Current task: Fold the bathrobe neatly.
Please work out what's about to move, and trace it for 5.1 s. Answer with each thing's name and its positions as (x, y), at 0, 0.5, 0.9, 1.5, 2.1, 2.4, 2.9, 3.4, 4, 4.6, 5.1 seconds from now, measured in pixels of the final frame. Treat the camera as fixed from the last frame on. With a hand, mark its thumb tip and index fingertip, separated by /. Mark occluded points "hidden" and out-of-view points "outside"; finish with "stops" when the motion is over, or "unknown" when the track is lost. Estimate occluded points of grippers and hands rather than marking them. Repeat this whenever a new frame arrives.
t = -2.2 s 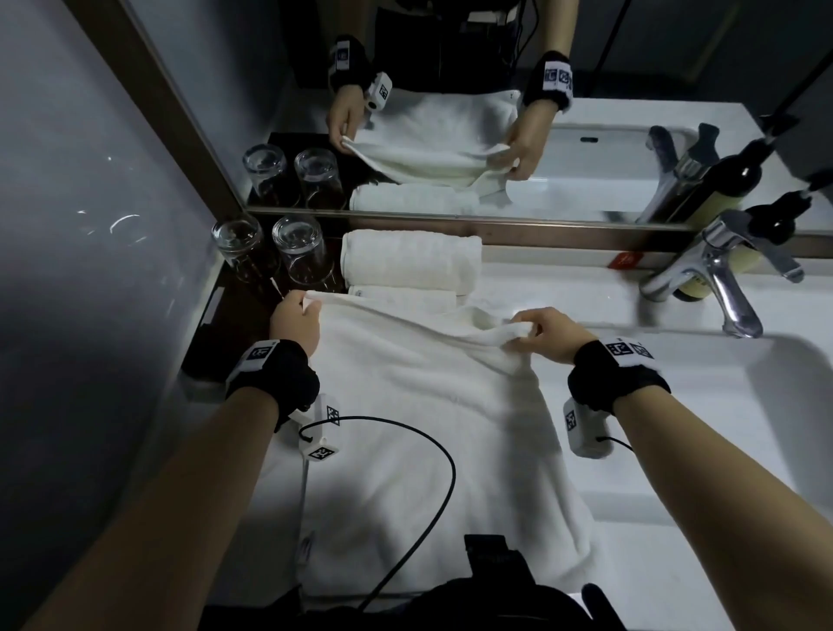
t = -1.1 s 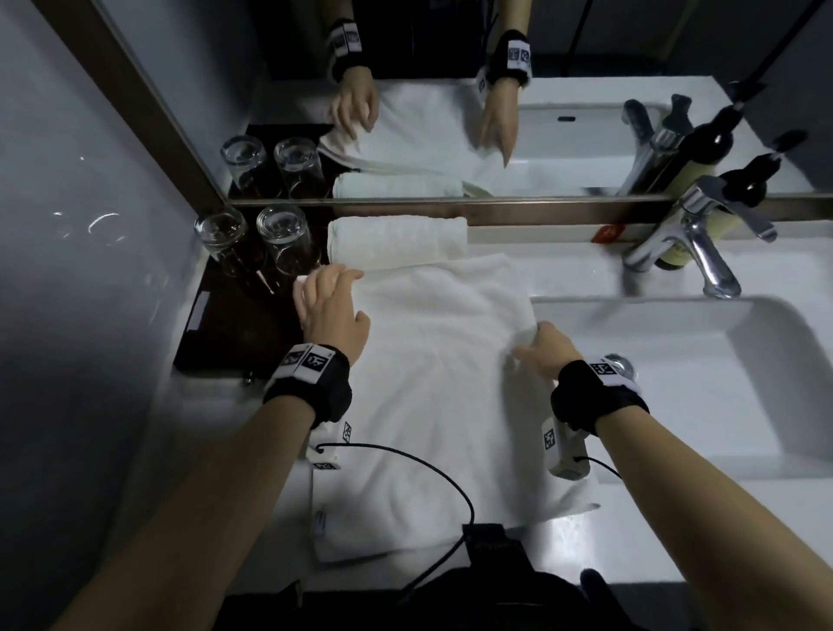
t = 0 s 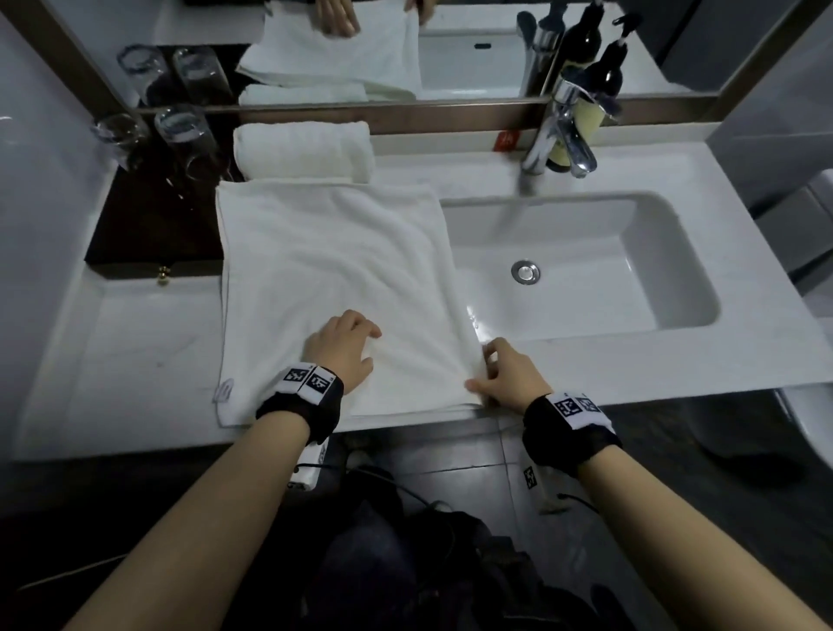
white towel: (345, 299) (343, 302) (342, 304) (340, 302) (319, 297) (323, 288) (327, 286) (336, 288) (276, 306) (274, 317) (321, 304)
left hand: (370, 355)/(378, 331) (350, 399)/(318, 349) (294, 442)/(306, 377) (391, 378)/(383, 357) (332, 344)/(338, 322) (304, 321)/(313, 309) (318, 320)/(317, 318) (332, 321)/(316, 321) (229, 370)/(236, 376) (262, 357)/(243, 326) (372, 379)/(357, 322)
right hand: (466, 386)/(483, 358) (448, 395)/(448, 352) (442, 415)/(414, 371) (460, 354)/(465, 313) (417, 295)/(406, 283) (417, 243)/(413, 227) (425, 227)/(423, 225) (423, 212)/(441, 200) (257, 157)/(281, 164) (258, 265)/(236, 212) (351, 282)/(335, 250)

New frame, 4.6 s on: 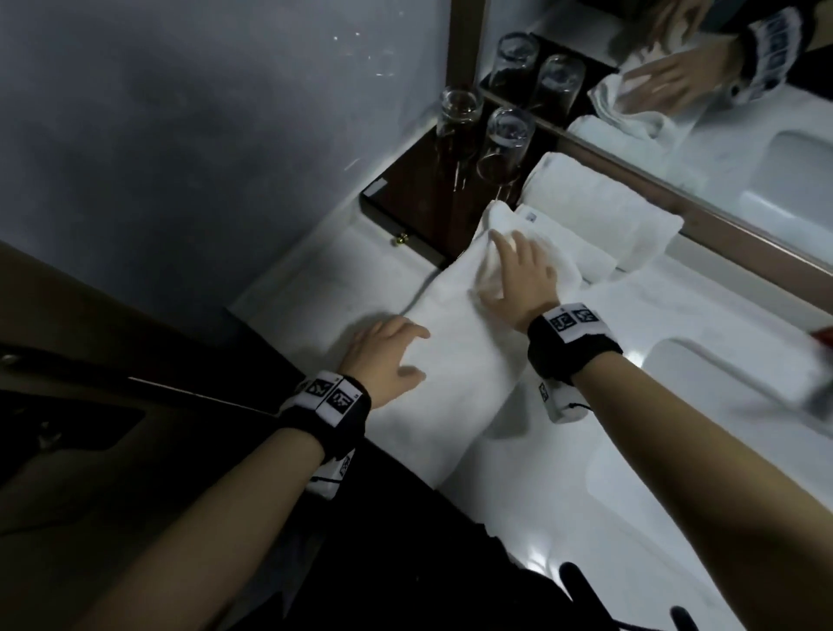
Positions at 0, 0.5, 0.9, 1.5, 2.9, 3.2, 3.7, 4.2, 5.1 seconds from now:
white towel: (456, 345) (500, 361) (523, 389) (507, 381) stops
left hand: (422, 372)/(427, 333) (493, 469)/(519, 405) (517, 369)/(530, 345) (524, 331)/(565, 291) (526, 333)/(555, 296) (525, 333)/(556, 295) stops
right hand: (477, 290)/(495, 233) (541, 360)/(549, 319) (615, 337)/(619, 301) (604, 311)/(595, 277) (617, 314)/(598, 298) (628, 320)/(621, 309) (609, 309)/(618, 320) (607, 307)/(615, 301) (573, 334)/(601, 302)

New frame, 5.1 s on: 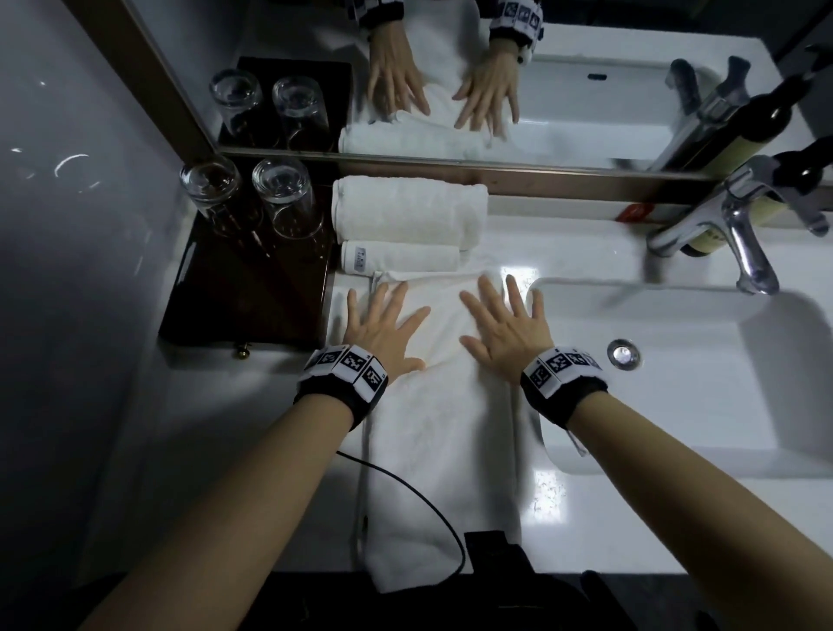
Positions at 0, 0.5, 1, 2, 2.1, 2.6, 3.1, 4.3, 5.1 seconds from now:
white towel: (440, 416) (440, 413) (445, 426) (442, 443) (441, 446) (444, 446) (440, 444) (413, 435) (414, 428)
left hand: (424, 360)/(426, 303) (429, 407)/(425, 357) (420, 505)/(424, 451) (394, 544)/(405, 524) (412, 552)/(410, 522) (396, 527)/(389, 499) (403, 528)/(428, 506) (399, 517)/(417, 497) (378, 486)/(405, 464)
right hand: (462, 337)/(466, 292) (451, 415)/(463, 361) (465, 530)/(460, 469) (498, 552)/(482, 525) (497, 541)/(491, 522) (500, 524)/(509, 509) (491, 557)/(484, 517) (482, 485)/(477, 482) (461, 484)/(460, 456)

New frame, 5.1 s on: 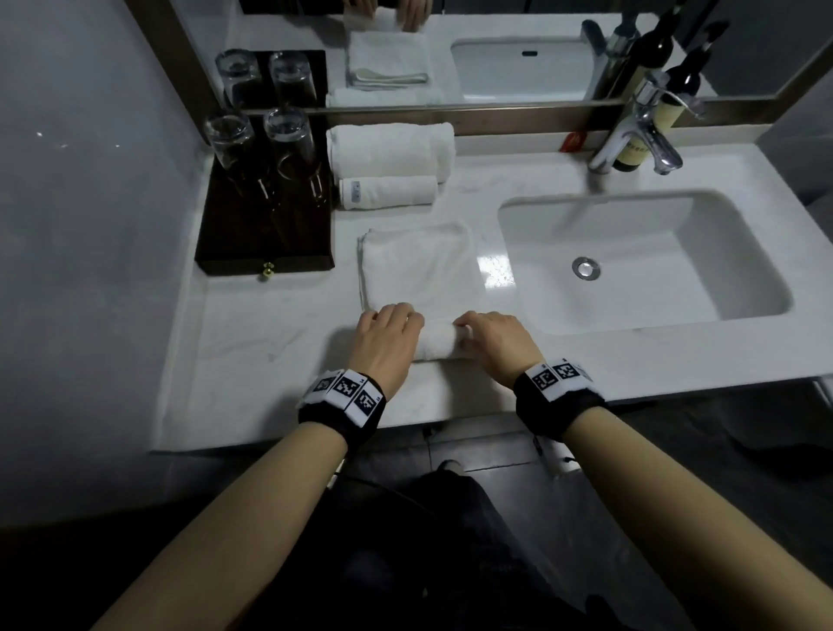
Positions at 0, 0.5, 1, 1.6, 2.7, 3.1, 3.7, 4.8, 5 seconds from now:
white towel: (420, 297) (426, 288) (427, 281) (419, 264) (410, 253) (411, 239) (410, 232) (403, 199) (401, 199)
left hand: (398, 341)/(417, 325) (408, 327)/(416, 308) (417, 319)/(413, 289) (421, 294)/(410, 270) (389, 271)/(399, 235) (394, 250)/(408, 243) (380, 245)/(401, 219) (376, 208)/(393, 176) (372, 208)/(393, 176)
right hand: (464, 339)/(460, 321) (467, 321)/(466, 315) (467, 312)/(453, 300) (462, 290)/(450, 270) (443, 268)/(430, 243) (444, 247)/(425, 223) (441, 239)/(428, 222) (427, 212)/(415, 182) (422, 203)/(412, 186)

